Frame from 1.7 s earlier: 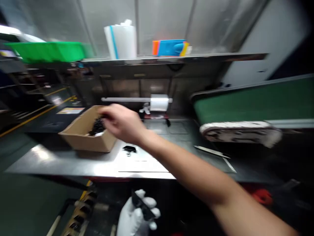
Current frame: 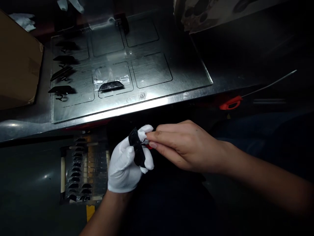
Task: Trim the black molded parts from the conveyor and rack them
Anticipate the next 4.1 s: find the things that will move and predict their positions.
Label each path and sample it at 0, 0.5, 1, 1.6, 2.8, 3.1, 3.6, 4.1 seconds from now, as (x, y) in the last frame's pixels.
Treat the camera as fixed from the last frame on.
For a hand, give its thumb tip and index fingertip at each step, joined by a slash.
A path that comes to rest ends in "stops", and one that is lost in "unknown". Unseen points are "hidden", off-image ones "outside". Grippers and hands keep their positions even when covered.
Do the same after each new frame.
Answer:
black molded plastic part: (137, 147) (139, 148) (135, 144) (141, 148) (126, 141) (121, 142) (123, 143) (121, 145)
white utility knife: (148, 142) (149, 146) (153, 128) (151, 132) (149, 139) (149, 141) (146, 142) (145, 143)
left hand: (132, 144)/(146, 133) (134, 145)/(147, 132) (128, 140)/(141, 130) (139, 146)/(145, 135) (122, 142)/(127, 131) (116, 142)/(119, 131) (121, 143)/(122, 132) (124, 146)/(120, 135)
right hand: (154, 147)/(144, 141) (157, 149)/(147, 145) (166, 131)/(145, 123) (161, 132)/(145, 126) unknown

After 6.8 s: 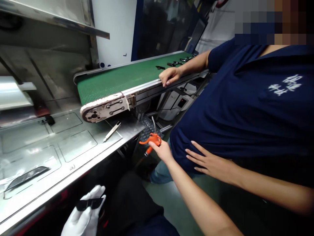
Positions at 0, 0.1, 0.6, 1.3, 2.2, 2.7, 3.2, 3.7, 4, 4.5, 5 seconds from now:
black molded plastic part: (90, 204) (79, 212) (72, 190) (53, 205) (37, 163) stops
black molded plastic part: (25, 176) (25, 176) (25, 176) (25, 176) (25, 176) (25, 176) (25, 176) (25, 176) (25, 176) (25, 176) (34, 173)
white utility knife: (112, 131) (112, 131) (112, 131) (112, 131) (112, 131) (112, 131) (113, 136) (112, 136) (61, 147) (39, 160) (85, 139)
orange air blow gun: (153, 140) (146, 140) (141, 141) (139, 144) stops
left hand: (89, 202)/(92, 192) (79, 208)/(80, 198) (62, 188)/(64, 179) (48, 204)/(43, 195) outside outside outside unknown
right hand: (152, 142)/(152, 142) (142, 141)/(144, 140) (135, 144)/(138, 143) (54, 195)/(54, 194) (28, 160)/(38, 156) (53, 148)/(53, 147) (105, 129)/(104, 129) (109, 134)/(109, 134) (61, 147)/(53, 146) (46, 154)/(31, 161) (87, 140)/(82, 136)

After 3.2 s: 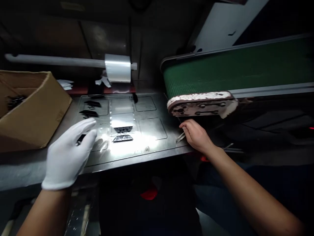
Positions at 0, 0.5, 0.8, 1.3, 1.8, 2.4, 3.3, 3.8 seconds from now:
black molded plastic part: (123, 138) (123, 138) (123, 138) (123, 138) (125, 139) (125, 169) hidden hidden
white utility knife: (182, 136) (181, 135) (142, 127) (126, 129) (157, 127) (160, 131) stops
right hand: (181, 127)/(178, 126) (183, 134)/(181, 133) (148, 130)/(142, 126) (136, 129)/(126, 129) (164, 131)/(159, 124) (162, 172)/(154, 165) (123, 200)/(129, 192) (128, 200)/(128, 200)

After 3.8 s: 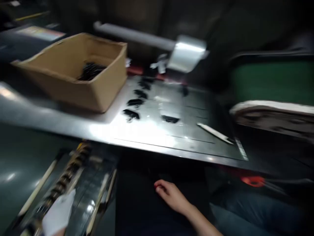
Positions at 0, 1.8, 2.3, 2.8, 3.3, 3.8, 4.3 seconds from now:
black molded plastic part: outside outside outside outside (239, 210) (232, 212) (235, 217)
small black plastic sprue: hidden hidden hidden outside (237, 204) (233, 208) (231, 207)
right hand: (159, 187)/(156, 186) outside outside outside (242, 212)/(245, 213) (240, 214)/(229, 207) (238, 219)/(237, 214)

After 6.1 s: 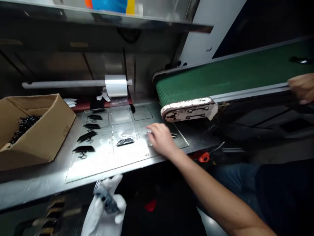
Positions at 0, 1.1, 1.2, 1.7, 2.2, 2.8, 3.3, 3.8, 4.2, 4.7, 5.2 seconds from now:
black molded plastic part: (106, 197) (164, 184) (162, 187) (164, 192) (166, 194) (163, 188) (164, 183) (163, 183) (162, 180) (159, 179) (162, 177)
white utility knife: (162, 134) (174, 176) (167, 183) (164, 185) (166, 189) (171, 167) (166, 165) (165, 164) (168, 171) (165, 177) (167, 178)
left hand: (110, 191)/(114, 177) (159, 182)/(166, 173) (155, 185)/(164, 174) (158, 189)/(167, 179) (160, 190)/(170, 180) (158, 185)/(163, 172) (163, 178)/(165, 170) (161, 178)/(164, 170) (157, 177)/(162, 166) (158, 177)/(157, 165) (159, 176)/(159, 166)
right hand: (146, 134)/(144, 129) (185, 176)/(178, 175) (180, 187)/(171, 185) (177, 189)/(165, 181) (181, 193)/(168, 187) (185, 175)/(173, 162) (186, 167)/(174, 163) (187, 165)/(175, 161) (185, 172)/(176, 171) (185, 175)/(182, 179) (186, 177)/(183, 179)

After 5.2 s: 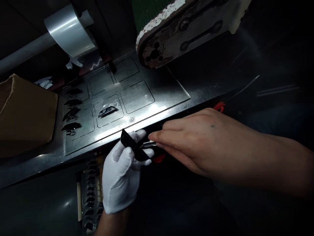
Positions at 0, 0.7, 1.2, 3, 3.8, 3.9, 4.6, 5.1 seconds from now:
black molded plastic part: (134, 146) (123, 142) (126, 141) (145, 145) (142, 140) (145, 146) (113, 157) (96, 118)
white utility knife: (151, 144) (149, 142) hidden (175, 88) stops
orange air blow gun: (219, 107) (219, 107) (219, 107) (212, 160) (220, 165) (240, 145) (210, 110) (210, 110)
left hand: (128, 145)/(135, 133) (118, 141)/(123, 132) (122, 142)/(127, 135) (144, 144)/(143, 141) (140, 141)/(139, 138) (143, 146)/(143, 141) (114, 157)/(112, 149) (99, 144)/(96, 132)

